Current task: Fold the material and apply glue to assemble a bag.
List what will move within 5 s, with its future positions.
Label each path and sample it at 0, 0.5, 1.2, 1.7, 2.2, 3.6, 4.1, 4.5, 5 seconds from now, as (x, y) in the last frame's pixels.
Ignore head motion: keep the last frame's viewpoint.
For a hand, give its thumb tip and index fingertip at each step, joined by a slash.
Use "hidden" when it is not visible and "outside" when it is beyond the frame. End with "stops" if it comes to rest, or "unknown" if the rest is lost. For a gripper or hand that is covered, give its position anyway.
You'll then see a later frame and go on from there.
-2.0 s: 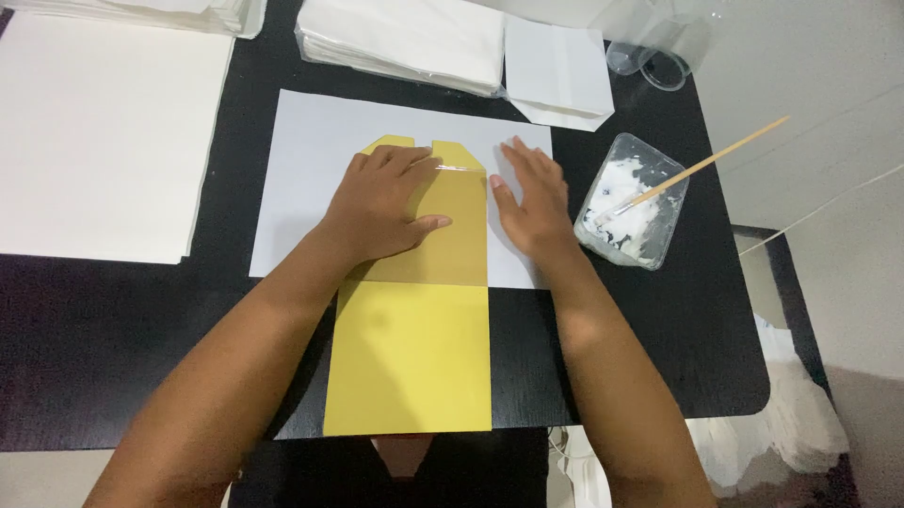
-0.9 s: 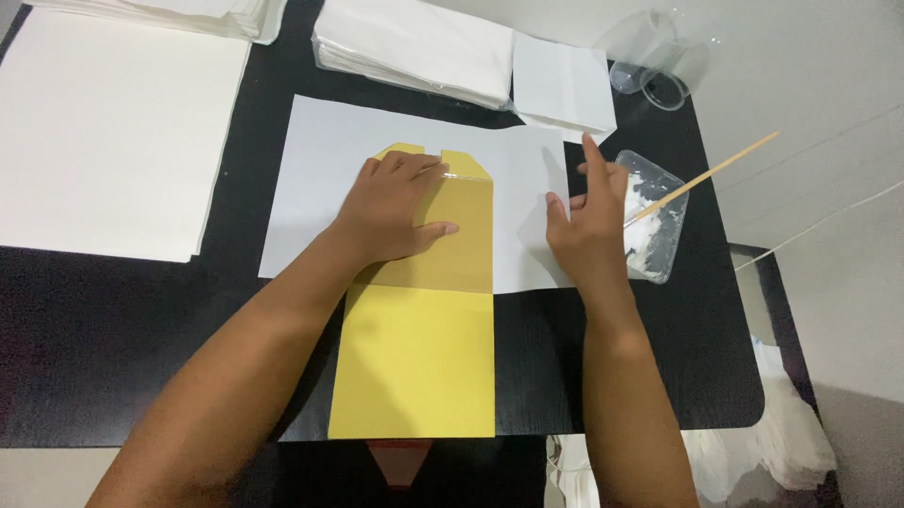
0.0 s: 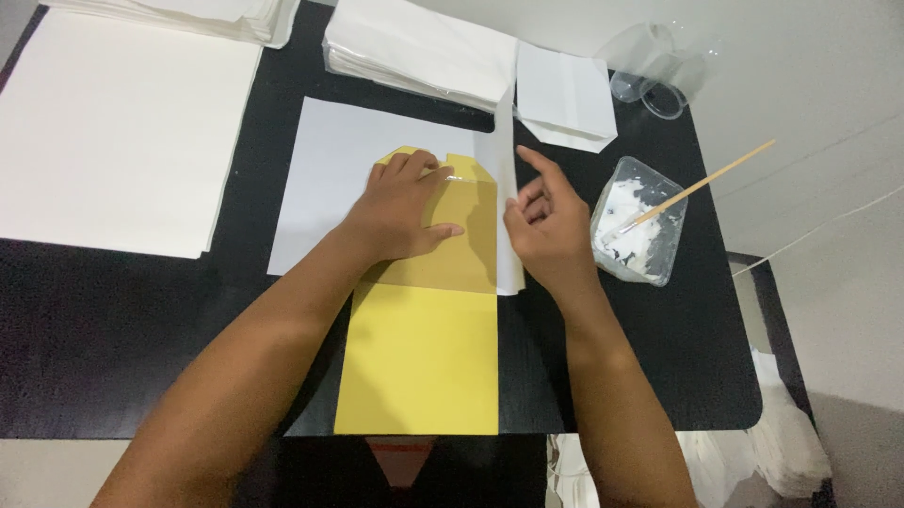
white paper sheet: (410, 195) (394, 198) (395, 194) (398, 193) (391, 191) (398, 194) (400, 190) (401, 195) (395, 188)
left hand: (458, 230)/(448, 175) (413, 185)/(431, 151) (438, 214)/(426, 166) (438, 220)/(445, 171) (512, 214)/(508, 161) (445, 279)/(445, 241) (375, 190)/(331, 141) (357, 200)/(331, 148) (329, 171)/(272, 126)
right hand: (512, 205)/(523, 149) (439, 213)/(434, 163) (467, 192)/(456, 172) (463, 335)/(490, 282) (458, 339)/(484, 286) (439, 179)/(446, 144) stops

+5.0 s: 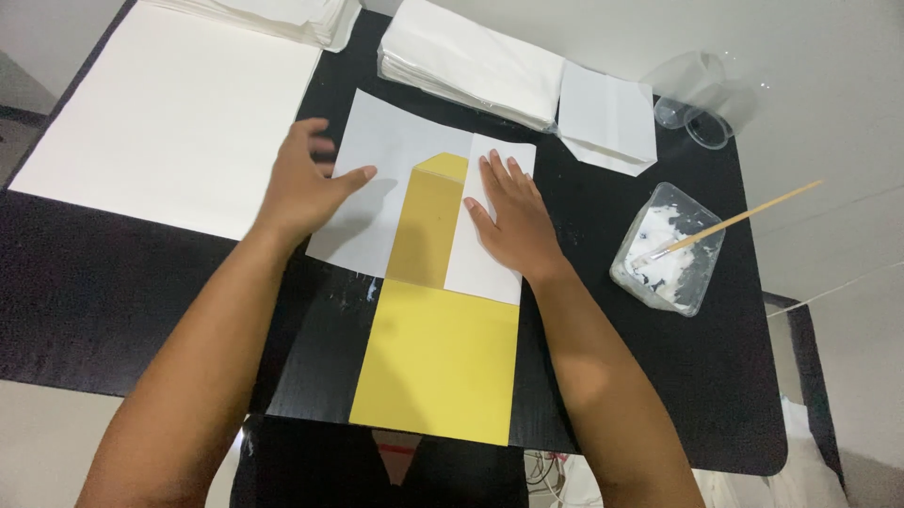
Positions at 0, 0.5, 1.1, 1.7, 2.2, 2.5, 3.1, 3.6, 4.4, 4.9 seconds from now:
white paper sheet: (428, 198) (449, 203) (465, 210) (466, 211) (468, 210) (466, 209) (463, 207) (458, 211) (486, 237) (513, 243)
yellow cardboard template: (449, 294) (449, 294) (449, 294) (449, 294) (449, 294) (449, 294) (449, 294) (449, 294) (461, 325) (506, 337)
left hand: (369, 175)/(322, 129) (388, 165)/(383, 173) (461, 198)/(454, 217) (476, 203)/(459, 214) (477, 238)/(473, 196) (481, 237)/(472, 191) (470, 245)/(463, 192) (461, 244)/(449, 214) (504, 272)/(489, 214) (509, 257)/(512, 220)
right hand: (467, 199)/(481, 162) (467, 197)/(481, 161) (473, 200)/(481, 161) (482, 199)/(485, 163) (479, 195)/(490, 157) (476, 193)/(487, 157) (407, 191)/(407, 169) (387, 147)/(404, 127) (633, 198)/(605, 191) (522, 279)/(519, 256)

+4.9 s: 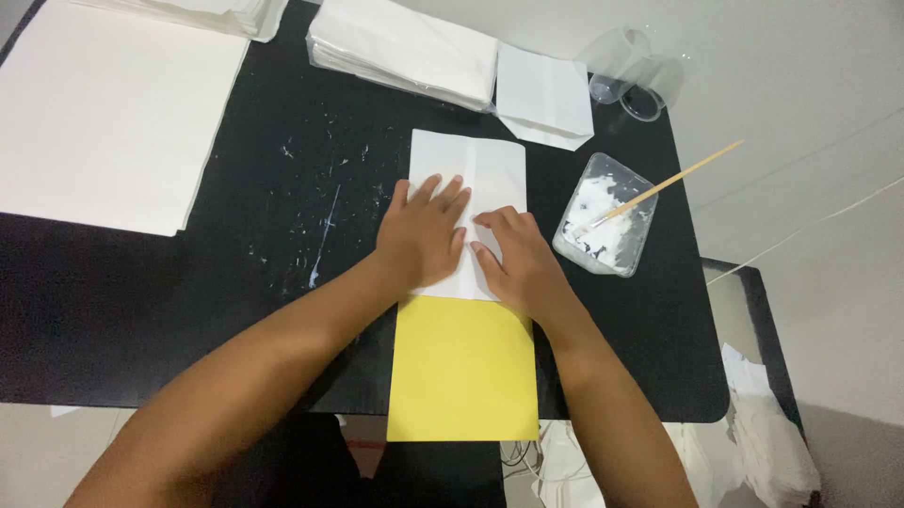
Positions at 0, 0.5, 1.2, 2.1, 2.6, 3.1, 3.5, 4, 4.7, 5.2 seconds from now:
white paper sheet: (468, 213) (475, 215) (471, 215) (475, 212) (477, 214) (472, 216) (452, 214) (442, 212) stops
left hand: (464, 226)/(466, 193) (478, 226)/(472, 182) (463, 244)/(443, 186) (428, 267)/(452, 186) (427, 273)/(463, 260) (427, 284)/(467, 232) (402, 289)/(424, 263) (484, 256)/(470, 203) (492, 274)/(481, 209) (489, 270)/(479, 205)
right hand: (478, 246)/(474, 225) (476, 241)/(475, 213) (474, 241)/(472, 214) (488, 234)/(476, 215) (485, 243)/(482, 241) (485, 241)/(468, 223) (488, 241)/(476, 215) (490, 238)/(473, 217) (596, 187)/(596, 166) (657, 189)/(661, 194)

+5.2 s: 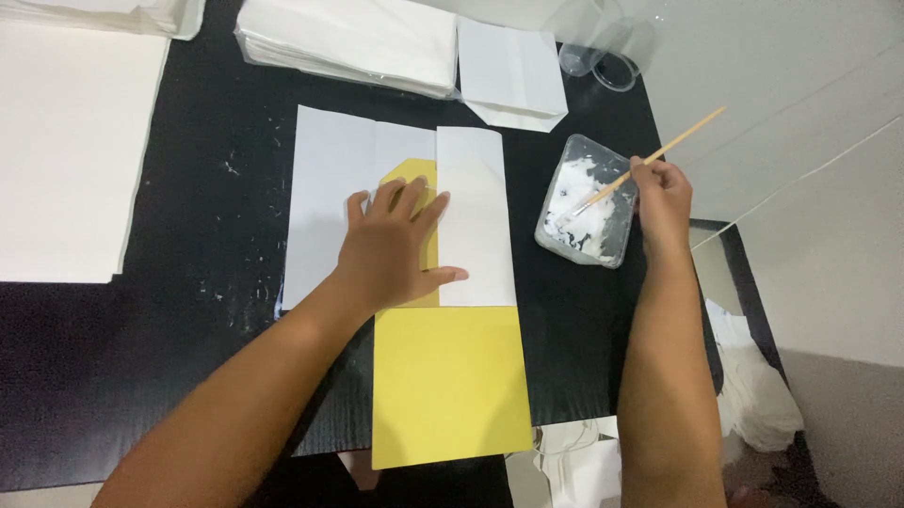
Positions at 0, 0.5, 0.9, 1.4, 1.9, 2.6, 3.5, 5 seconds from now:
wooden glue brush: (646, 162) (728, 147) (705, 147) (735, 152) (706, 147) (725, 159) (726, 151) (720, 167)
right hand: (632, 163)/(636, 167) (699, 148)/(701, 145) (671, 152)/(663, 149) (703, 157)/(696, 149) (671, 157)/(667, 148) (718, 158)/(712, 155) (698, 153)/(694, 154) (723, 160)/(714, 161)

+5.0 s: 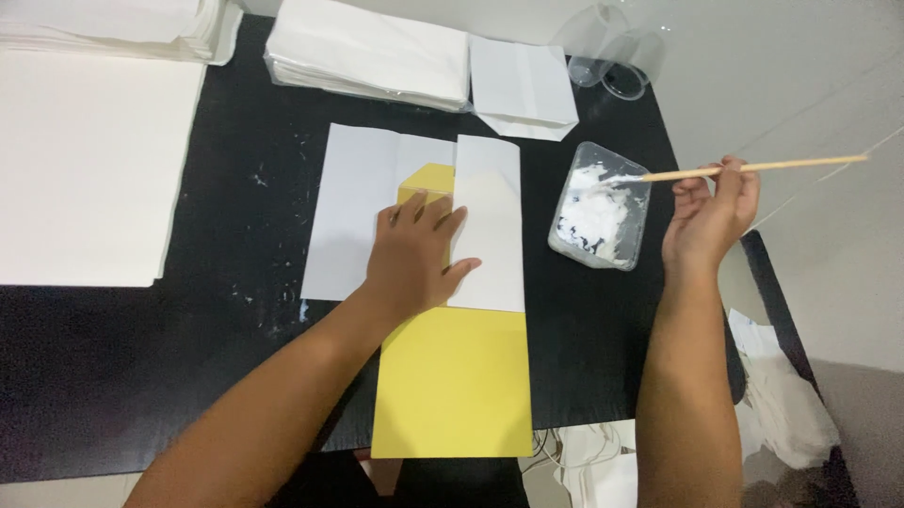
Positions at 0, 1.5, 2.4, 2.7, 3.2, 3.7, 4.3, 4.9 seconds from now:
wooden glue brush: (730, 169) (420, 197) (416, 210) (419, 207) (423, 196) (419, 201) (416, 200) (426, 191)
left hand: (475, 262)/(462, 213) (395, 274)/(393, 265) (397, 256)/(394, 254) (410, 260)/(411, 250) (434, 249)/(435, 225) (439, 247)/(433, 206) (434, 248)/(426, 208) (448, 260)/(431, 208)
right hand: (733, 162)/(724, 163) (373, 219)/(384, 207) (373, 228)/(388, 217) (372, 229)/(387, 218) (379, 215)/(394, 203) (377, 213)/(392, 203) (376, 218)/(383, 208) (387, 204)/(395, 191)

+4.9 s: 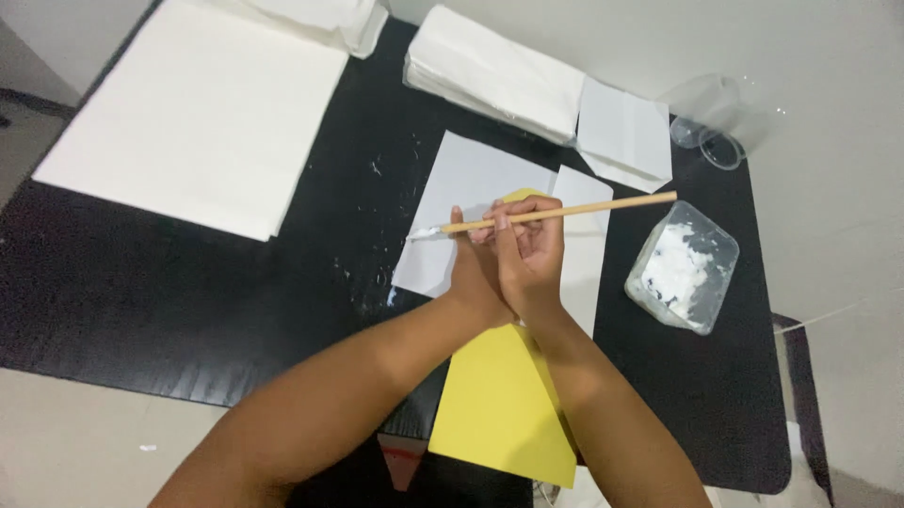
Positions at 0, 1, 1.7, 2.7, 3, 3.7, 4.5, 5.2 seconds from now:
wooden glue brush: (545, 214) (545, 215) (551, 217) (513, 120) (496, 127) (522, 128) stops
left hand: (528, 283)/(522, 229) (527, 278)/(520, 233) (523, 277)/(524, 236) (528, 302)/(532, 240) (527, 302)/(524, 244) (533, 296)/(528, 242) stops
right hand: (503, 217)/(514, 208) (496, 217)/(510, 201) (498, 216)/(516, 201) (472, 141)/(475, 143) (457, 150)/(462, 153) (487, 139)/(491, 144) (485, 137)/(490, 142) (490, 133)/(495, 139)

